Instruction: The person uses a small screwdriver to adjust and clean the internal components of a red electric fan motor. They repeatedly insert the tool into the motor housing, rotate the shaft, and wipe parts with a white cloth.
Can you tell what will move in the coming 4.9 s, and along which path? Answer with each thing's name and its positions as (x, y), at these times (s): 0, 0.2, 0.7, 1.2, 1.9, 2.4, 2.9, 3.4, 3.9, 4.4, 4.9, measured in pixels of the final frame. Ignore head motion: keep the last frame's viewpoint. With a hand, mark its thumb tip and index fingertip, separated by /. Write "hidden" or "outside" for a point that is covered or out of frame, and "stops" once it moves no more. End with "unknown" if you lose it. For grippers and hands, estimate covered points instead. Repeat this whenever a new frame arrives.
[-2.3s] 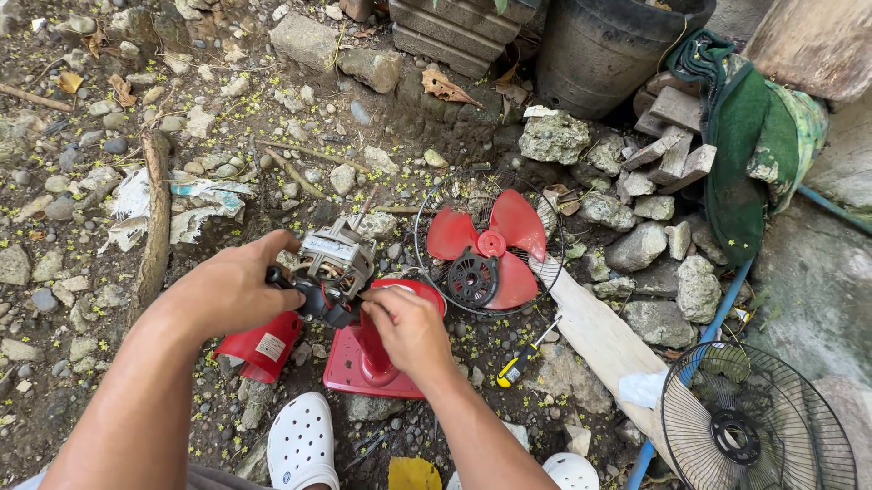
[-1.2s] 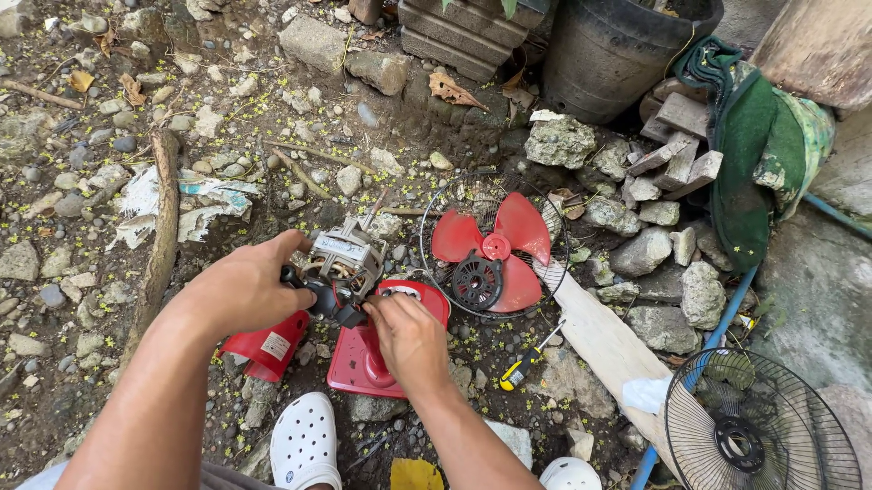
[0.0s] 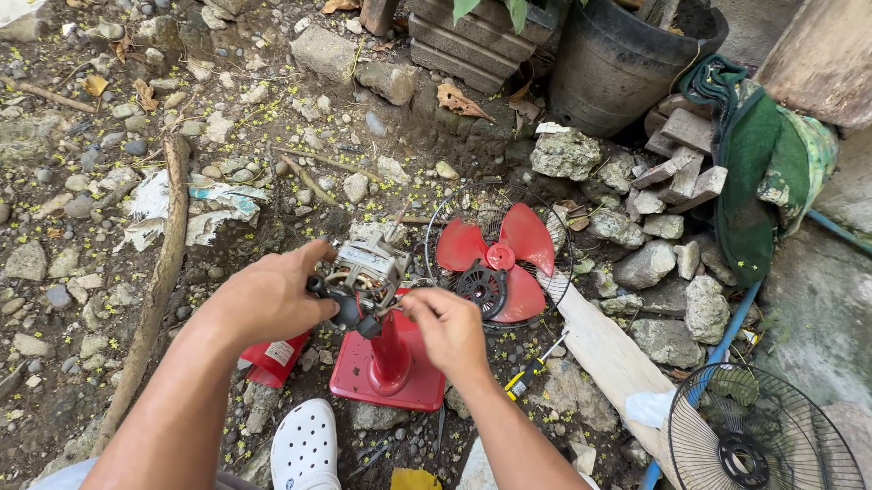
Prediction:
thin cotton swab: (390, 308) (408, 297) (380, 302) (391, 305) (382, 305) (396, 301) (392, 306) (417, 301) (401, 307) stops
left hand: (333, 308)/(327, 254) (329, 306)/(321, 251) (315, 301)/(312, 252) (320, 303)/(314, 249) (316, 303)/(313, 254) (324, 285)/(314, 248) (344, 300)/(317, 264) (354, 331)/(316, 259) (364, 336)/(331, 261) (360, 341)/(327, 265) (357, 344)/(324, 264)
right hand: (411, 303)/(407, 299) (425, 295)/(423, 294) (390, 311)/(392, 308) (400, 307)/(399, 300) (390, 314)/(391, 307) (410, 307)/(409, 303) (407, 311)/(404, 312) (440, 307)/(433, 306) (411, 318)/(402, 322) (403, 319)/(396, 320) (401, 324)/(395, 323)

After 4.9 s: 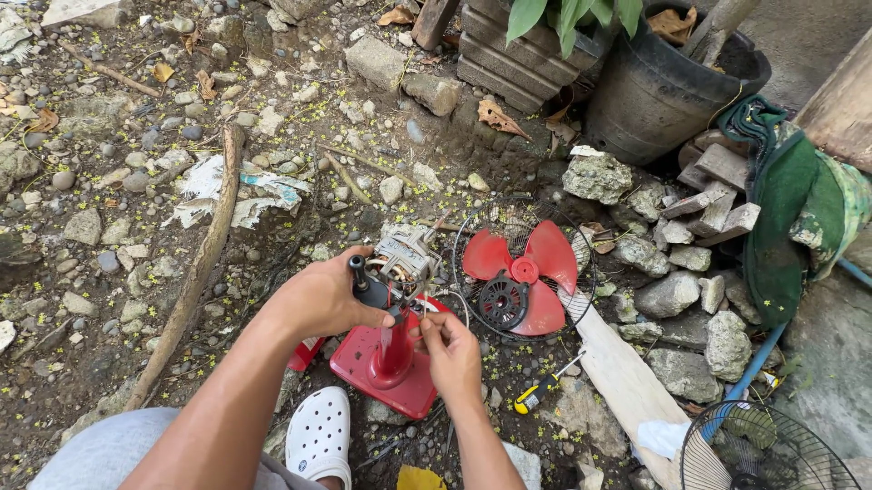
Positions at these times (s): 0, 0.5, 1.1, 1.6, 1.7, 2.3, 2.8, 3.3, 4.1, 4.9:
thin cotton swab: (424, 304) (439, 299) (431, 280) (420, 305) (427, 302) (431, 293) (412, 301) (406, 306) (405, 301) (400, 301)
left hand: (387, 329)/(362, 251) (389, 331)/(363, 250) (386, 332)/(360, 250) (388, 333)/(361, 248) (386, 330)/(362, 251) (379, 321)/(357, 253) (379, 316)/(359, 252) (369, 317)/(349, 252) stops
right hand: (426, 318)/(419, 317) (438, 315)/(431, 313) (438, 298)/(432, 294) (427, 316)/(424, 313) (439, 317)/(434, 317) (429, 311)/(423, 313) (416, 316)/(415, 320) (413, 321)/(410, 321) (413, 316)/(408, 319) (410, 314)/(400, 315)

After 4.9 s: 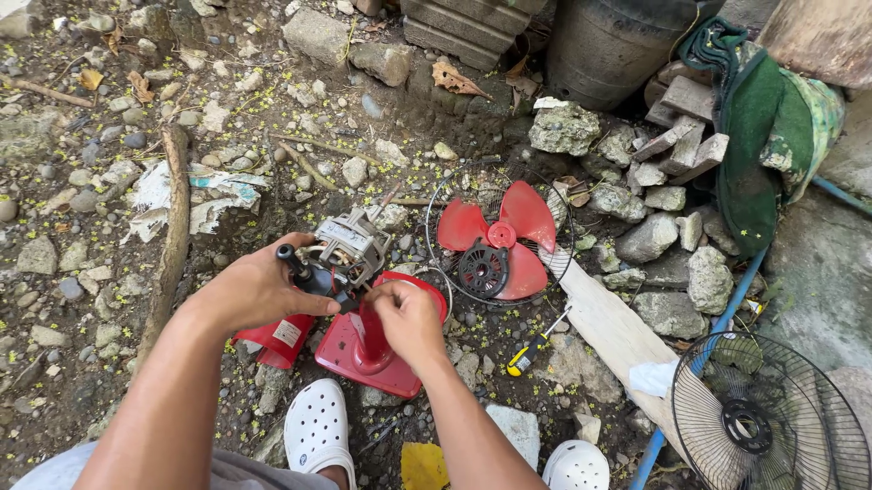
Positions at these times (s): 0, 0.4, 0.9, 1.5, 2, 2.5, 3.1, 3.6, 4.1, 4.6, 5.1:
thin cotton swab: (367, 286) (355, 289) (375, 288) (375, 299) (368, 289) (360, 297) (365, 285) (355, 300) (379, 282) (381, 307) (362, 314)
left hand: (335, 311)/(306, 244) (340, 312)/(309, 243) (338, 311)/(307, 241) (334, 310)/(310, 241) (335, 309)/(308, 239) (337, 310)/(311, 238) (335, 310)/(309, 241) (337, 310)/(309, 238) (336, 308)/(309, 239) (351, 315)/(317, 237) (357, 312)/(325, 247)
right hand: (378, 298)/(369, 300) (368, 298)/(360, 296) (386, 296)/(382, 302) (393, 309)/(394, 312) (378, 302)/(376, 296) (374, 305)/(370, 300) (375, 283)/(378, 283) (368, 312)/(365, 306) (394, 288)/(392, 284) (395, 312)/(396, 307) (370, 325)/(375, 320)

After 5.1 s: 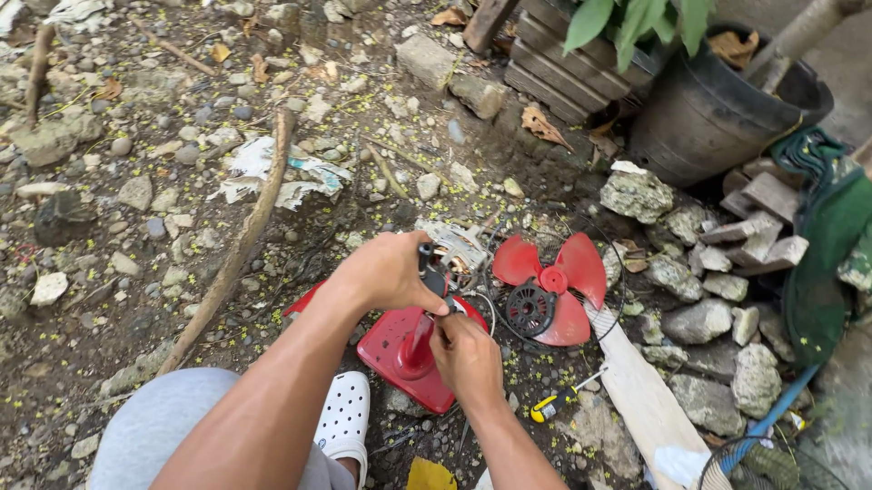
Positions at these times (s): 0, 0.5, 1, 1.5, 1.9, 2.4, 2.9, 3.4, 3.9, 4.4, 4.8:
red fan stand with exposed motor: (431, 313) (423, 319) (421, 320) (421, 319) (423, 318) (425, 318) (424, 318) (429, 313) (440, 302) stops
thin cotton swab: (432, 317) (449, 317) (442, 316) (434, 316) (449, 313) (451, 313) (449, 313) (462, 307) (467, 322) (412, 333) (421, 333)
left hand: (437, 314)/(418, 247) (439, 312)/(417, 256) (441, 311)/(421, 250) (445, 307)/(419, 257) (446, 310)/(421, 257) (444, 308)/(420, 243) (445, 310)/(420, 240) (441, 305)/(418, 257) (454, 287)/(424, 245) (469, 286)/(431, 230) (463, 309)/(433, 221)
right hand: (437, 330)/(442, 327) (462, 317)/(458, 315) (434, 320)/(447, 327) (443, 320)/(450, 319) (445, 316)/(448, 328) (448, 317)/(449, 322) (447, 317)/(448, 319) (477, 305)/(465, 315) (489, 308)/(479, 317) (421, 323)/(424, 317) (429, 322)/(429, 310)

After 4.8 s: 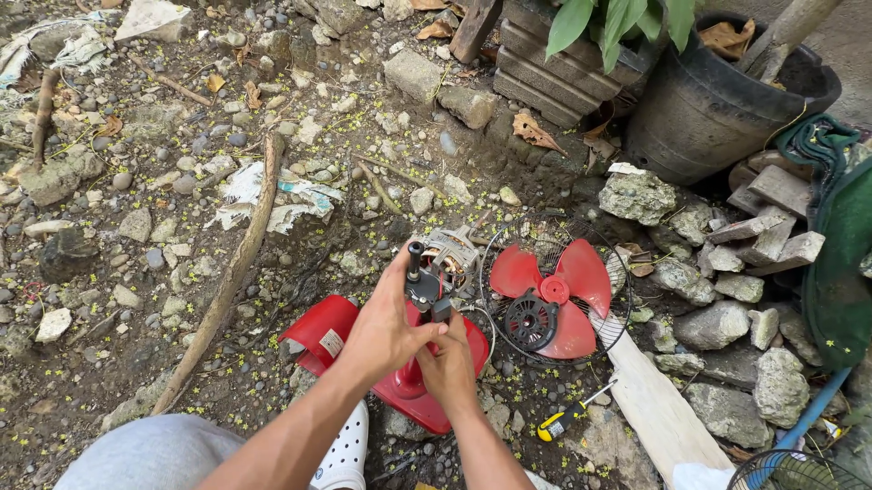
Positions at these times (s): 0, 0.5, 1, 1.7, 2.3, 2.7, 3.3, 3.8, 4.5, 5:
red fan stand with exposed motor: (426, 324) (428, 321) (419, 331) (450, 342) (460, 343) stops
thin cotton swab: (407, 356) (418, 356) (430, 356) (487, 292) (479, 290) (485, 296) (477, 286) (476, 296) (475, 279) (469, 287)
left hand: (443, 331)/(406, 243) (446, 332)/(430, 315) (442, 312)/(438, 306) (473, 325)/(454, 338) (488, 326)/(461, 343) (488, 328)/(461, 344) (485, 320)/(459, 340) (485, 322)/(467, 336) (483, 338)/(460, 352) (485, 336)/(461, 353)
right hand: (417, 344)/(416, 331) (421, 360)/(410, 339) (448, 342)/(445, 340) (513, 321)/(513, 294) (493, 310)/(495, 292) (493, 314)/(501, 310) (491, 317)/(497, 306) (484, 320)/(490, 308) (494, 296)/(491, 280) (476, 298)/(480, 287)

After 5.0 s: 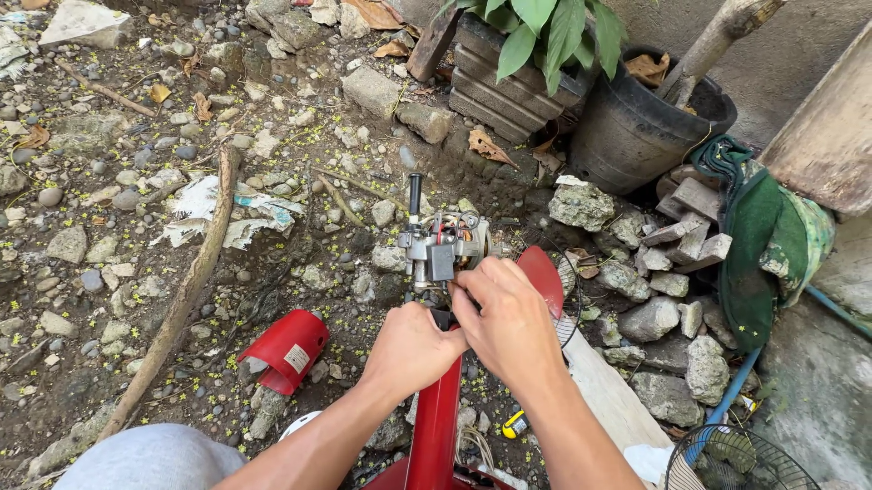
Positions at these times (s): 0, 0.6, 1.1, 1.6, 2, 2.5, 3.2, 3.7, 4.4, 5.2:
thin cotton swab: (451, 283) (460, 281) (452, 287) (484, 295) (496, 284) (484, 285) (481, 284) (461, 291) (484, 278) (511, 313)
left hand: (465, 330)/(442, 347) (465, 330)/(444, 344) (467, 328)/(444, 346) (467, 332)/(438, 352) (471, 331)/(442, 351) (465, 328)/(437, 348) (471, 322)/(454, 336) (473, 324)/(454, 332) (468, 325)/(443, 345) (478, 323)/(439, 350)
right hand: (458, 292)/(461, 282) (471, 291)/(477, 282) (460, 295)/(466, 292) (507, 303)/(502, 300) (515, 292)/(512, 286) (491, 302)/(499, 298) (500, 297)/(497, 288) (479, 309)/(482, 292) (506, 292)/(500, 273) (542, 313)/(529, 308)

